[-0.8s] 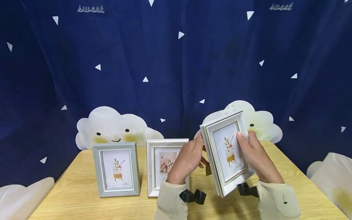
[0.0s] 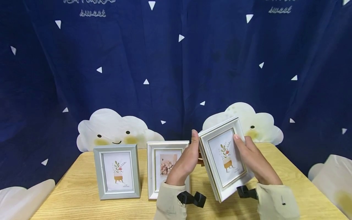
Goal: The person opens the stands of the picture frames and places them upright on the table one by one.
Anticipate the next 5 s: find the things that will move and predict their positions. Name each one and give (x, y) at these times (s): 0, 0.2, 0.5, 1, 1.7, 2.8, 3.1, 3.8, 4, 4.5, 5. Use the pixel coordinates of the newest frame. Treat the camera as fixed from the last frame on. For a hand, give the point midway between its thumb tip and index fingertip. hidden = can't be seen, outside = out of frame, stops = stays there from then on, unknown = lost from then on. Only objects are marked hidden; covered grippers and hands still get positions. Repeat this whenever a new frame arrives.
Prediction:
white picture frame with potted plant print: (226, 159) (227, 160) (228, 165) (228, 171) (227, 174) (224, 176) (225, 177) (225, 177) (225, 177) (225, 177) (224, 174)
left hand: (204, 138) (204, 137) (211, 142) (216, 150) (217, 153) (214, 155) (212, 154) (213, 153) (215, 155) (214, 156) (212, 153)
right hand: (236, 137) (235, 138) (234, 141) (233, 144) (231, 148) (229, 151) (228, 151) (235, 137) stops

